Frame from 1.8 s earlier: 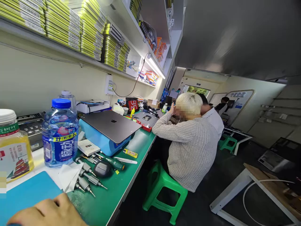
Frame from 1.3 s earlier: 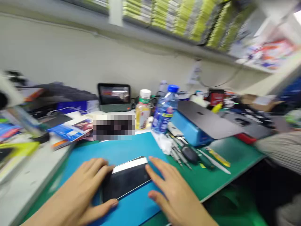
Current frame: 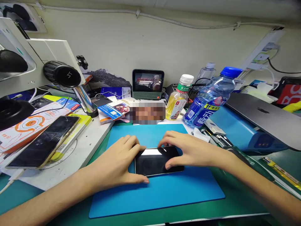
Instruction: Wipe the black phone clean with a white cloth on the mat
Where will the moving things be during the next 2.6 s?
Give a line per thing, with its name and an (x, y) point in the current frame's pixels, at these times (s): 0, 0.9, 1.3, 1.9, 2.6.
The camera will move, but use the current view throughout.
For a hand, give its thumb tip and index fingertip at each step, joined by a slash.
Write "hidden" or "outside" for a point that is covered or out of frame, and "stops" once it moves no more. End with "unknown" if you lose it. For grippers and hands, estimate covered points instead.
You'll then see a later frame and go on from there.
left hand: (147, 182)/(145, 151) (143, 177)/(146, 150) (141, 180)/(145, 150) (148, 179)/(146, 151) unknown
right hand: (163, 167)/(159, 149) (175, 166)/(155, 145) (168, 168)/(153, 148) (169, 169)/(153, 147) (159, 161)/(154, 150)

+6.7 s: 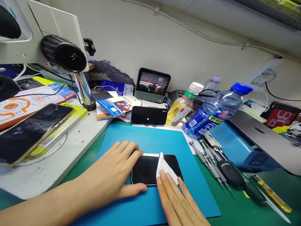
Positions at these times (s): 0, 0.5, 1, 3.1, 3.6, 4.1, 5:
white cloth: (166, 169) (160, 161) (156, 155) (150, 153) (149, 153) stops
left hand: (143, 185)/(143, 156) (142, 183)/(143, 155) (143, 185)/(142, 155) (22, 153)/(0, 129) (19, 160)/(23, 138) (80, 200)/(102, 177) (145, 183)/(137, 155)
right hand: (152, 219)/(155, 179) (145, 208)/(152, 170) (139, 195)/(148, 161) (138, 187)/(140, 160) (139, 186)/(139, 160) (137, 184)/(139, 159) (129, 188)/(137, 157)

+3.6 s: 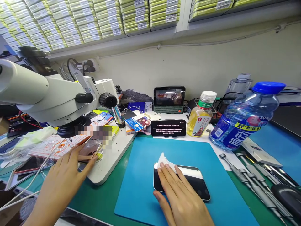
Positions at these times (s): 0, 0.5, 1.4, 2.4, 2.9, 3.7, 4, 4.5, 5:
black phone: (181, 181) (181, 181) (181, 182) (180, 178) (178, 182) (176, 182) stops
white cloth: (165, 163) (164, 163) (164, 162) (163, 170) (174, 177) (194, 174) (193, 170) (196, 172) (199, 179)
left hand: (89, 161)/(90, 149) (118, 192)/(130, 178) (167, 195)/(158, 166) (167, 207)/(166, 157) (167, 200)/(160, 166) (166, 196)/(160, 168) (167, 199)/(159, 170) stops
right hand: (157, 191)/(157, 169) (156, 190)/(157, 168) (150, 192)/(155, 166) (155, 196)/(155, 174) (162, 219)/(165, 184) (181, 211)/(186, 177) (185, 202)/(186, 170) (185, 205)/(189, 171) (187, 221)/(192, 180)

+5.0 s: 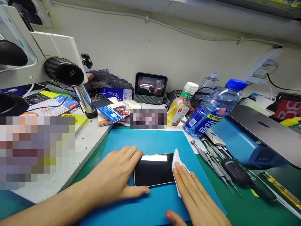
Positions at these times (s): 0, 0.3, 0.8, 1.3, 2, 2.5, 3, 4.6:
white cloth: (179, 166) (175, 155) (179, 157) (180, 159) (179, 158) (180, 159) (179, 158) (182, 164)
left hand: (148, 190)/(140, 161) (148, 190)/(140, 160) (149, 192)/(140, 159) (150, 190)/(143, 157) (149, 189)/(142, 157) (148, 191)/(141, 157) (147, 190)/(141, 158) outside
right hand: (167, 207)/(174, 169) (164, 185)/(170, 153) (168, 187)/(172, 157) (171, 188)/(176, 160) (172, 188)/(177, 159) (171, 187)/(176, 159) (169, 186)/(173, 158) (169, 185)/(171, 159)

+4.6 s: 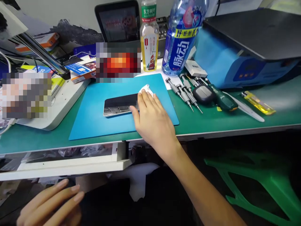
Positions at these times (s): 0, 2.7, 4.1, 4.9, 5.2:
white cloth: (146, 92) (141, 91) (135, 87) (133, 94) (132, 97)
left hand: (70, 195)/(69, 196) (92, 164)/(98, 147) (117, 110)/(119, 94) stops
right hand: (131, 107)/(139, 92) (134, 106)/(135, 95) (130, 105)/(129, 91) (128, 110)/(124, 97) (125, 111)/(125, 101)

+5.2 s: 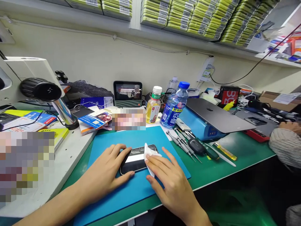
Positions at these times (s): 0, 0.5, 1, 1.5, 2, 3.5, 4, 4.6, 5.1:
white cloth: (151, 156) (148, 149) (146, 149) (141, 147) (136, 152) (133, 152) (143, 151) (160, 156) (158, 149)
left hand: (133, 169)/(134, 150) (133, 169)/(134, 150) (133, 170)/(134, 151) (131, 169)/(134, 151) (131, 169)/(132, 149) (120, 174)/(131, 152) unknown
right hand: (148, 173)/(143, 159) (142, 172)/(138, 155) (137, 172)/(136, 154) (131, 173)/(131, 152) (125, 180)/(126, 157) (116, 181)/(120, 165) (135, 173)/(137, 162) (153, 174)/(151, 157) (153, 166)/(151, 151)

